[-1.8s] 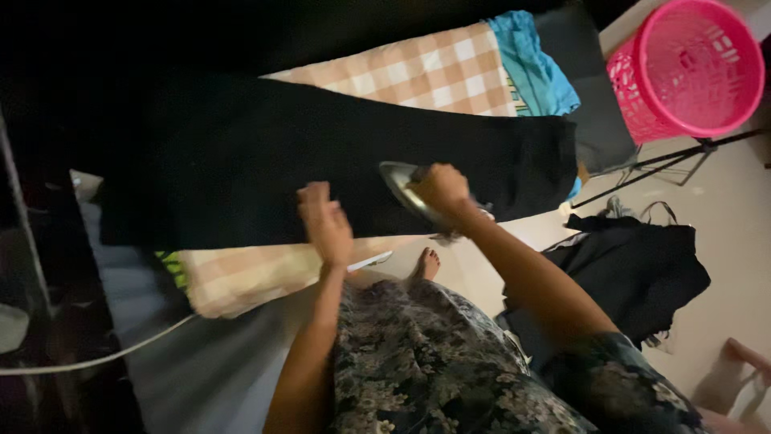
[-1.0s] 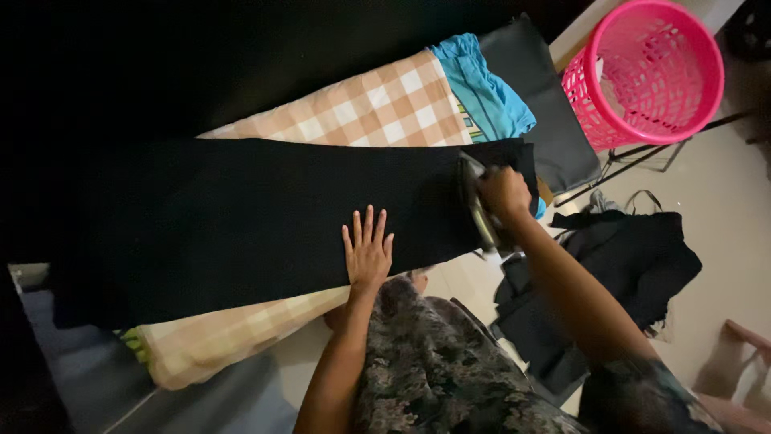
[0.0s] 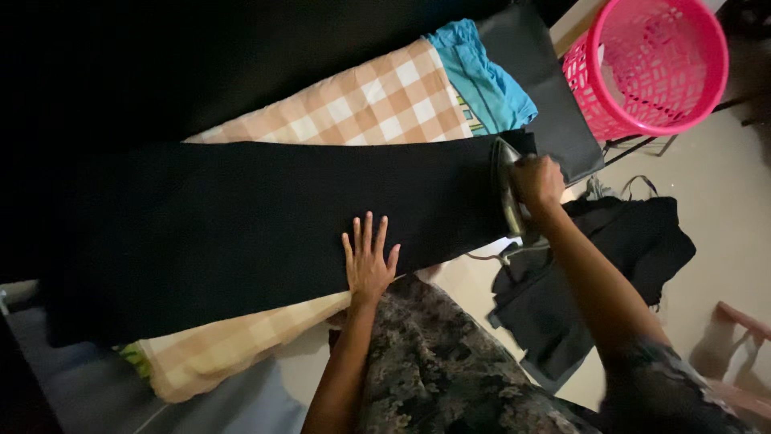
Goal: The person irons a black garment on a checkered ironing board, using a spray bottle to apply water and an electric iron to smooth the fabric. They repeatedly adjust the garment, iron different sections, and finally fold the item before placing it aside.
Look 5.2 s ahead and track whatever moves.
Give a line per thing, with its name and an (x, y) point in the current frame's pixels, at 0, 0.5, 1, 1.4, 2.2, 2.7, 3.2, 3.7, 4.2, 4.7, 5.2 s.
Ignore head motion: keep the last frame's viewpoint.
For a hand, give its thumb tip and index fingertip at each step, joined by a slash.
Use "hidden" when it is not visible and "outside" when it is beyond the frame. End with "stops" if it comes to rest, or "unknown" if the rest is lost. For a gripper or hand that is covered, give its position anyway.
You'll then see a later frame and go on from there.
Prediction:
electric iron: (517, 190) (530, 205) (529, 189) (499, 232) (351, 265) (238, 312) (175, 331) (285, 290) (226, 215) (370, 215) (449, 185)
left hand: (399, 245)/(384, 217) (398, 244)/(383, 217) (394, 245)/(380, 218) (394, 247)/(381, 221) (236, 321)/(216, 322) (150, 317)/(155, 321) (142, 308)/(134, 310) (162, 325)/(145, 324) (258, 306)/(234, 292) (252, 302)/(229, 289) (245, 304)/(225, 299)
right hand: (512, 161)/(526, 168) (523, 176)/(533, 179) (527, 153)/(540, 159) (479, 215)/(498, 215) (341, 258)/(359, 234) (234, 309)/(254, 278) (179, 333)/(201, 300) (308, 256)/(339, 253) (223, 192)/(260, 172) (372, 186)/(387, 177) (472, 135)/(480, 151)

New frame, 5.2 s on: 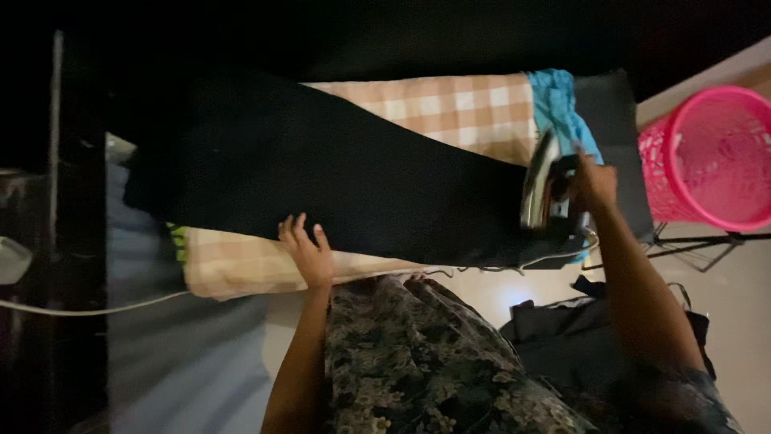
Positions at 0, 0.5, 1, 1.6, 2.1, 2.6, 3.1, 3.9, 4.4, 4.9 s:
electric iron: (551, 184) (658, 159) stops
black trousers: (343, 177) (343, 177) (350, 184) (374, 181) (393, 176) (373, 186) (387, 179) (384, 152) (382, 148) (380, 155)
left hand: (318, 226)/(302, 215) (297, 226)/(284, 222) (231, 218)/(241, 217) (200, 166)/(204, 161) (194, 103)/(196, 101) (153, 94)/(126, 85) (122, 14)/(57, 26) (221, 167)/(200, 180) (237, 185)/(256, 200) (205, 159)/(211, 158)
right hand: (577, 152)/(574, 172) (675, 184)/(658, 168) (593, 223)/(625, 219) (486, 273)/(499, 245) (492, 266)/(515, 237) (606, 263)/(608, 262) (620, 192)/(624, 184) (506, 248)/(516, 215) (600, 212)/(603, 200) (612, 230)/(611, 223)

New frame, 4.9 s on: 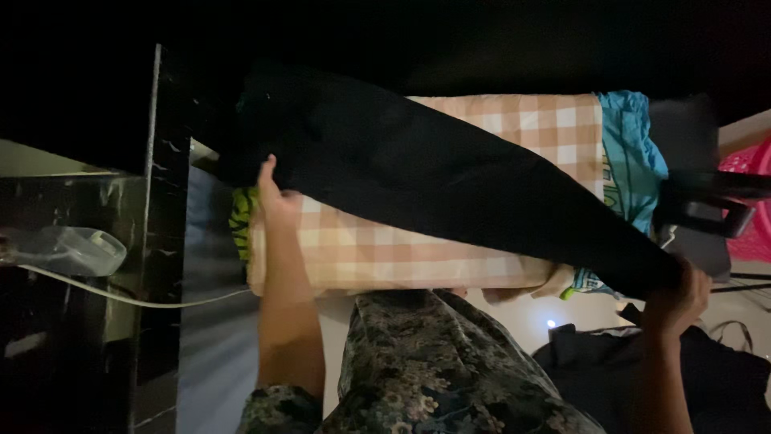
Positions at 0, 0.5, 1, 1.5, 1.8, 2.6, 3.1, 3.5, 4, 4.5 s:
black trousers: (440, 172) (430, 189) (429, 191) (424, 190) (424, 188) (406, 197) (408, 194) (417, 184) (408, 180) (400, 181)
left hand: (270, 159)/(273, 159) (266, 141)/(229, 122) (253, 73)/(223, 60) (326, 114)/(320, 98) (352, 77)/(339, 48) (435, 214)/(441, 182) (400, 191)/(393, 164) (460, 194)/(468, 194) (459, 201)/(461, 195) (497, 219)/(493, 206)
right hand: (670, 272)/(670, 265) (630, 324)/(626, 310) (591, 322)/(606, 302) (491, 209)/(495, 189) (490, 196)/(505, 173) (596, 270)/(628, 270) (593, 319)/(591, 320) (552, 239)/(561, 232) (494, 231)/(508, 220) (536, 222)/(529, 228)

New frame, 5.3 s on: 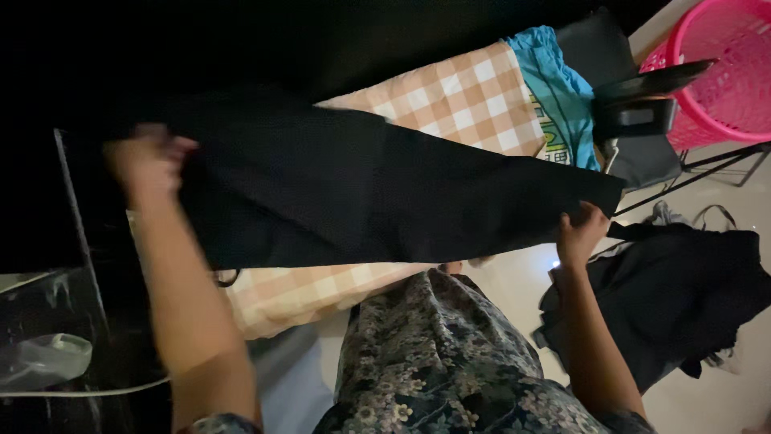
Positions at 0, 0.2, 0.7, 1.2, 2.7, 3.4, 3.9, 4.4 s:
black trousers: (361, 189) (346, 192) (354, 196) (342, 193) (266, 209) stops
clear spray bottle: (42, 362) (42, 362) (42, 362) (42, 362) (42, 362) (42, 362) (42, 362) outside
left hand: (173, 142)/(153, 149) (87, 158)/(22, 179) (397, 241)/(382, 213) (268, 258)/(263, 256) (336, 230)/(310, 210) (329, 264)/(328, 248) (50, 328)/(6, 364) (11, 292)/outside
right hand: (563, 217)/(583, 205) (536, 202)/(543, 189) (471, 205)/(489, 175) (431, 149)/(443, 127) (451, 189)/(469, 160) (447, 198)/(465, 169) (207, 248)/(195, 239) (83, 312)/(40, 284)

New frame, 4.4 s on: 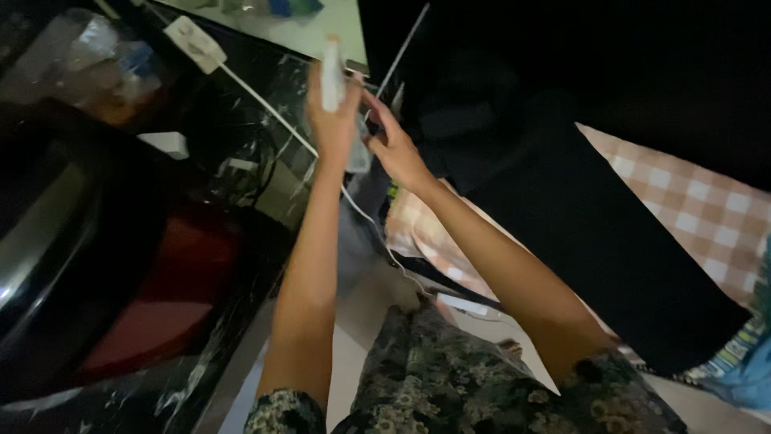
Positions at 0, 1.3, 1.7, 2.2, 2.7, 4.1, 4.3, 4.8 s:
electric iron: outside outside outside (718, 334) (625, 312) (556, 260) (548, 251) (641, 328)
clear spray bottle: (342, 108) (557, 331) (574, 350) (553, 307) (533, 276) (345, 135) (338, 132) (338, 132)
left hand: (360, 85)/(330, 53) (578, 312)/(568, 308) (596, 337)/(584, 328) (555, 283)/(550, 270) (536, 254)/(531, 238) (361, 103)/(310, 82) (358, 115)/(293, 101) (419, 226)/(415, 206)
right hand: (367, 142)/(369, 96) (701, 384)/(707, 384) outside (687, 312)/(706, 321) (578, 278)/(606, 279) (529, 237)/(556, 231) (519, 225)/(553, 221) (615, 306)/(640, 314)

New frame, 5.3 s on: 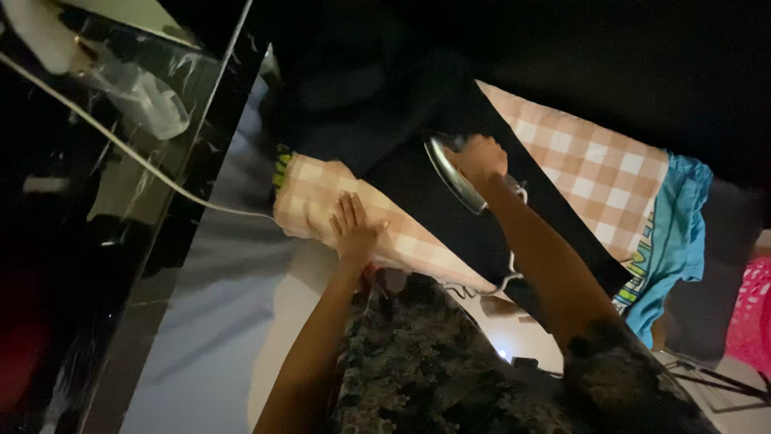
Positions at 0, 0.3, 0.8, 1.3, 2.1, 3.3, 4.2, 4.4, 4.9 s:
electric iron: (466, 171) (514, 207) (528, 200) (534, 180) (500, 211) (430, 190) (482, 166) (498, 159) (580, 269)
left hand: (386, 221)/(351, 194) (386, 220)/(351, 191) (385, 223)/(353, 192) (384, 222)/(349, 190) (383, 216)/(350, 186) (362, 208)/(338, 176) (359, 216)/(335, 175) (354, 214)/(332, 174) (350, 220)/(323, 179)
right hand: (445, 152)/(470, 160) (498, 191)/(522, 206) (512, 182)/(530, 198) (524, 160)/(531, 163) (478, 199)/(499, 203) (403, 171)/(425, 167) (466, 142)/(488, 153) (492, 134)/(513, 138) (583, 246)/(597, 255)

